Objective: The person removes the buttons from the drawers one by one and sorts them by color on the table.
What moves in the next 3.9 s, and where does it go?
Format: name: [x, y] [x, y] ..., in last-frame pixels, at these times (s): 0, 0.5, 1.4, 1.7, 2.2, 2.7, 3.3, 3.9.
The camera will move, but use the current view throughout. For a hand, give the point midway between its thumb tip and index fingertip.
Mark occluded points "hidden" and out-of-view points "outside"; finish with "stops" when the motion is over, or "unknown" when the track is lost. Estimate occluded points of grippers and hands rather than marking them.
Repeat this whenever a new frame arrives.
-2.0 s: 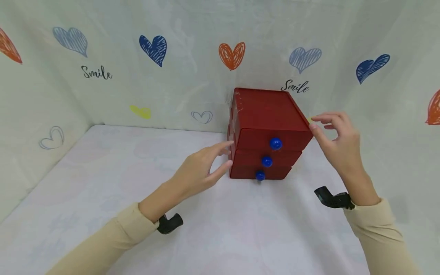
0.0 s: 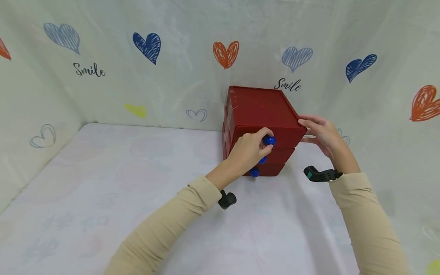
red drawer with blue knob: [269, 137] [270, 138] [272, 141] [273, 143] [274, 145] [275, 151] [276, 155] [277, 158]
left hand: [272, 142] [272, 143] [275, 151] [275, 153] [277, 158] [279, 167] [280, 172] [281, 177]

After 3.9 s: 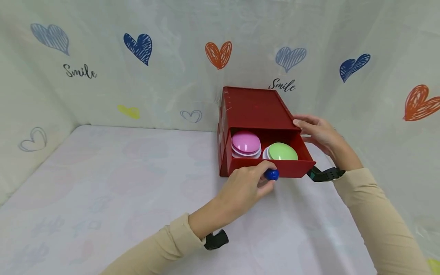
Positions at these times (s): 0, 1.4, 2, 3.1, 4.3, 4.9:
pink button with white base: [246, 145] [246, 145] [246, 145] [246, 145] [253, 158] [254, 158]
left hand: [274, 178] [280, 197] [278, 197] [265, 152] [254, 160] [257, 160]

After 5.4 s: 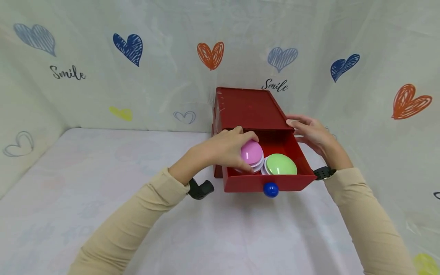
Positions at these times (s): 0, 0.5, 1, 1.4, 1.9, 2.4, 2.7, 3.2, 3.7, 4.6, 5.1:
pink button with white base: [251, 156] [253, 151] [251, 142] [236, 137] [208, 139] [193, 153] [188, 159] [186, 164] [189, 163] stops
left hand: [255, 157] [258, 153] [256, 142] [243, 136] [214, 138] [197, 152] [191, 158] [188, 163] [190, 162] stops

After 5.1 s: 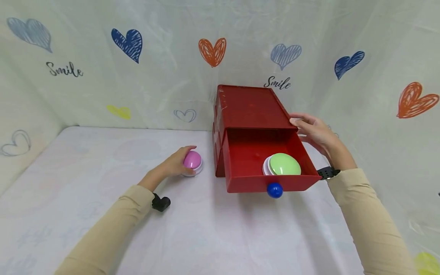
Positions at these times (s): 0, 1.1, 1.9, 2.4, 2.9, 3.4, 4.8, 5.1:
left hand: [192, 160] [217, 120] [271, 150] [277, 155] [278, 165] [277, 171] [279, 169] [280, 166]

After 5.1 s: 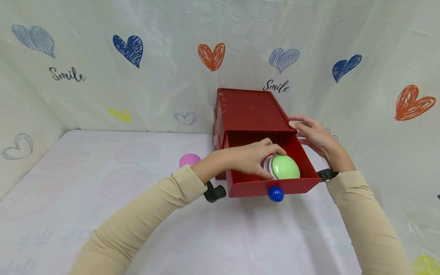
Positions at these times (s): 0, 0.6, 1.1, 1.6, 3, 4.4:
green button with white base: [283, 168] [282, 168] [281, 168] [281, 169] [277, 153] [190, 142]
left hand: [278, 168] [276, 169] [277, 170] [279, 174] [277, 154] [187, 143]

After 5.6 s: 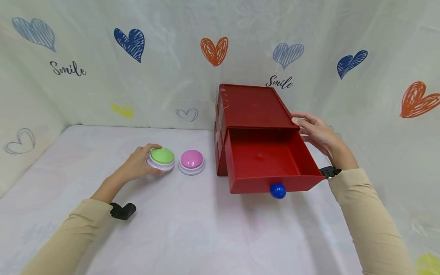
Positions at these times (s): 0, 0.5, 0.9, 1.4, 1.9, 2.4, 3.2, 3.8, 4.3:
left hand: [157, 160] [154, 162] [154, 162] [155, 164] [154, 164] [153, 162] [196, 178] [254, 212] [276, 205]

